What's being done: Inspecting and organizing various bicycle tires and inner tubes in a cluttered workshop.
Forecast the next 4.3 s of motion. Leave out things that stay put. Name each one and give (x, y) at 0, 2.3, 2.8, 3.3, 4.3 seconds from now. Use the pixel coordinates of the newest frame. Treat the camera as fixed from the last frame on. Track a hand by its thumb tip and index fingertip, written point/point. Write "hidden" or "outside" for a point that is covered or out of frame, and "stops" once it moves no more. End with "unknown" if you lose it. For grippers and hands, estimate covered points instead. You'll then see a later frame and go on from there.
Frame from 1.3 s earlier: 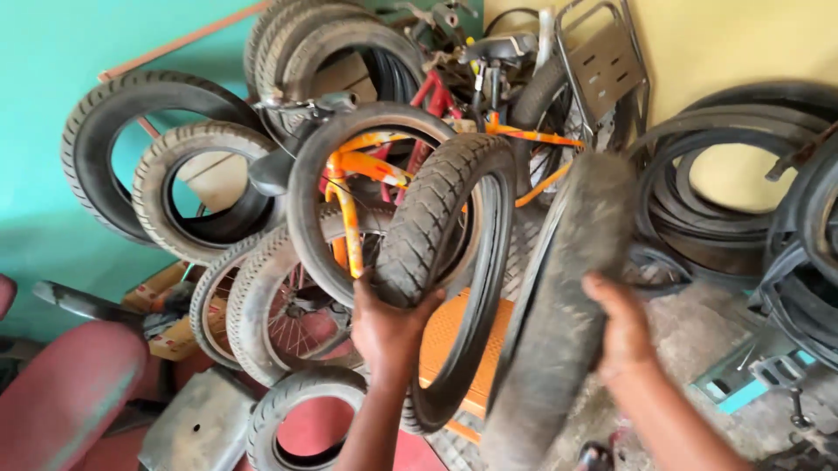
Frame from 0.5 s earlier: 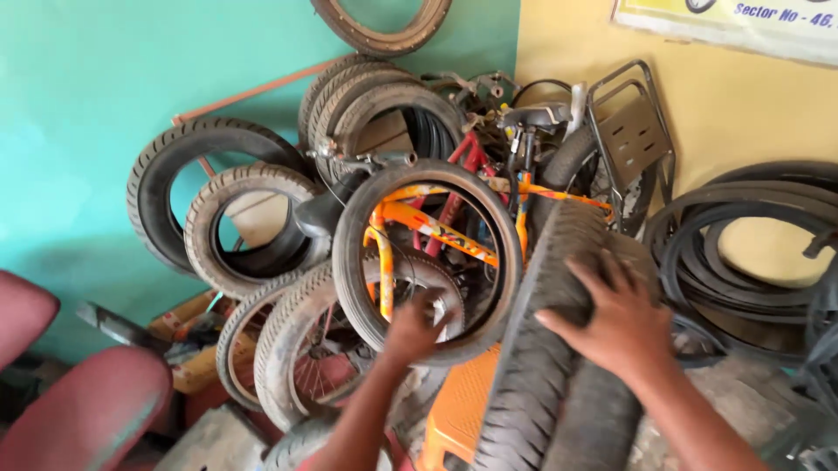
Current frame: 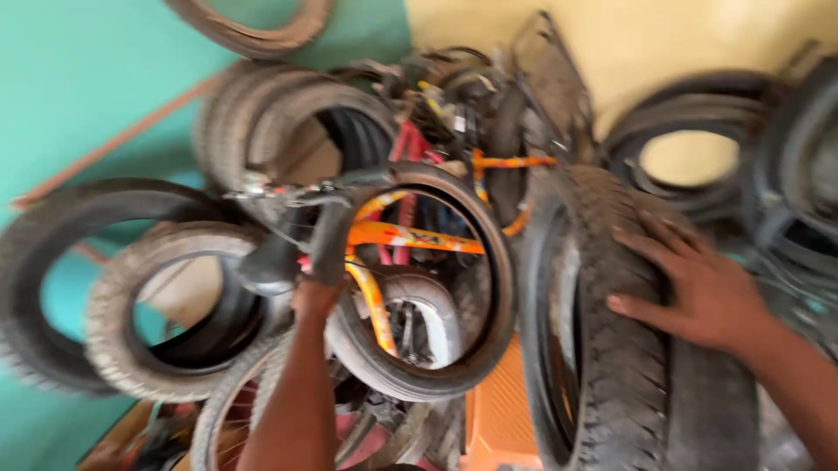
knobby black tire: (600, 327) hidden (646, 346) (686, 386) (614, 311)
worn smooth tire: (700, 347) hidden (728, 363) (795, 445) (710, 335)
narrow tire with brown bead: (412, 281) hidden (559, 332) (567, 353) (538, 284)

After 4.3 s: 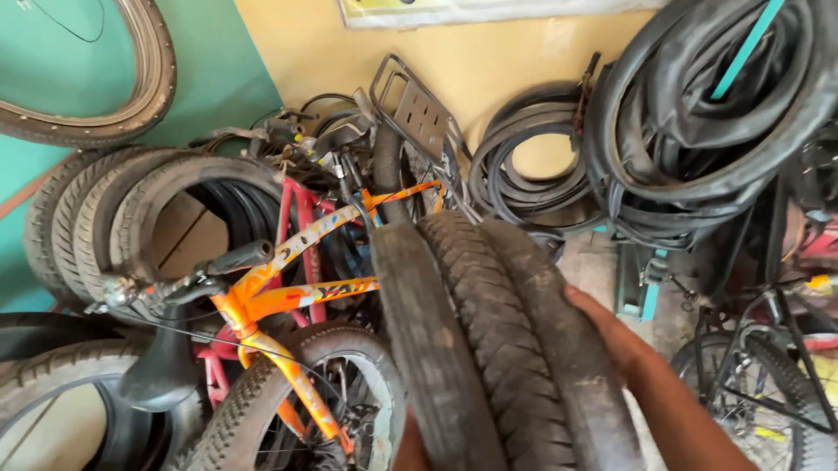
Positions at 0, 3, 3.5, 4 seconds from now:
right hand: (572, 292)/(549, 310) outside (722, 444)/(720, 409) (759, 246)/(688, 245)

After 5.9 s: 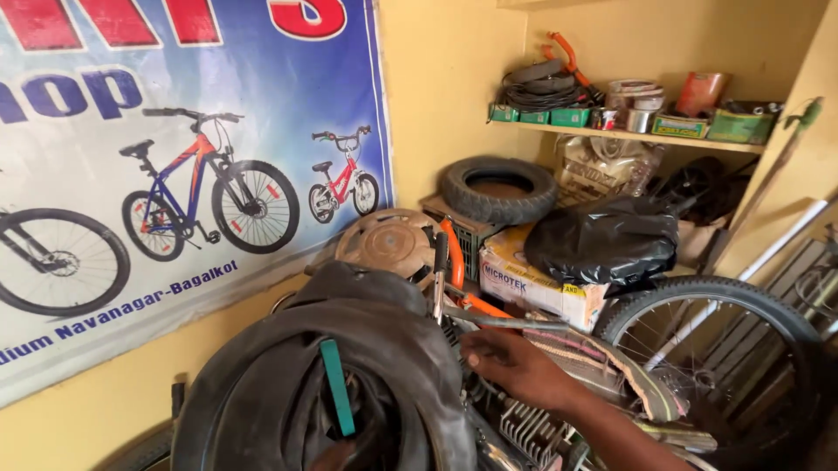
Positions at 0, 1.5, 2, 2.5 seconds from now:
dark treaded scooter tire: (498, 187) (493, 174) (492, 174) (457, 157)
right hand: (471, 360)/(465, 342) (483, 216)/(493, 191) (478, 217)/(485, 192) (465, 203)/(484, 168)

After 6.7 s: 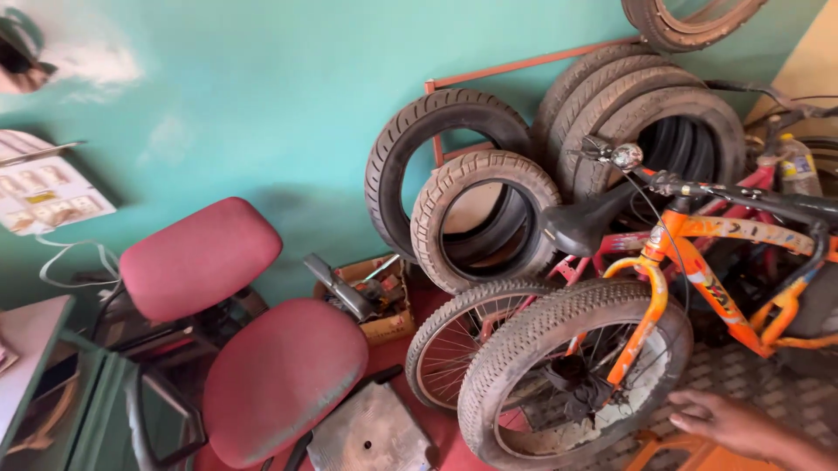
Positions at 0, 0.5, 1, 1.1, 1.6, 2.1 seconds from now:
orange fat-tire bicycle: (707, 275) (707, 275) (717, 258) (709, 257) (712, 251) (712, 244)
right hand: (676, 421)/(672, 401) (628, 330)/(630, 300) (678, 168)/(688, 148) (659, 176)/(672, 159) (652, 204)/(673, 180) (663, 198)/(670, 170)

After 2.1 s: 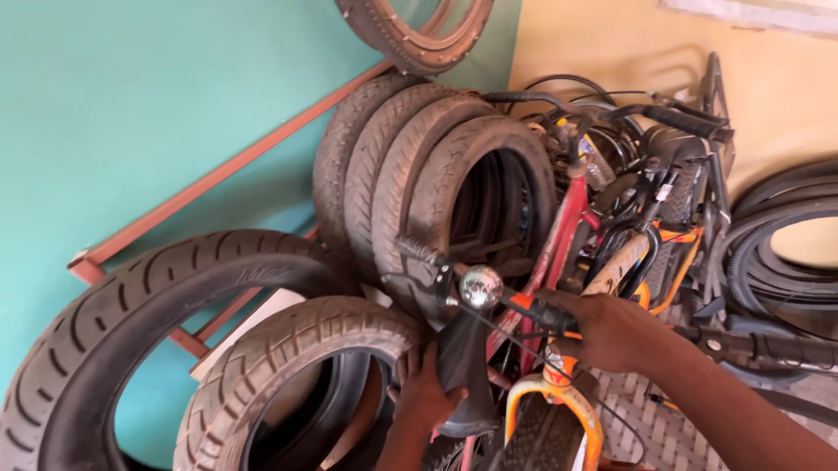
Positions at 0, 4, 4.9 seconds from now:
orange fat-tire bicycle: (602, 327) hidden (606, 352)
dusty beige scooter tire: (308, 399) (305, 421) (299, 447)
left hand: (466, 393)/(431, 340) (290, 380)/(239, 335) outside/(606, 450)

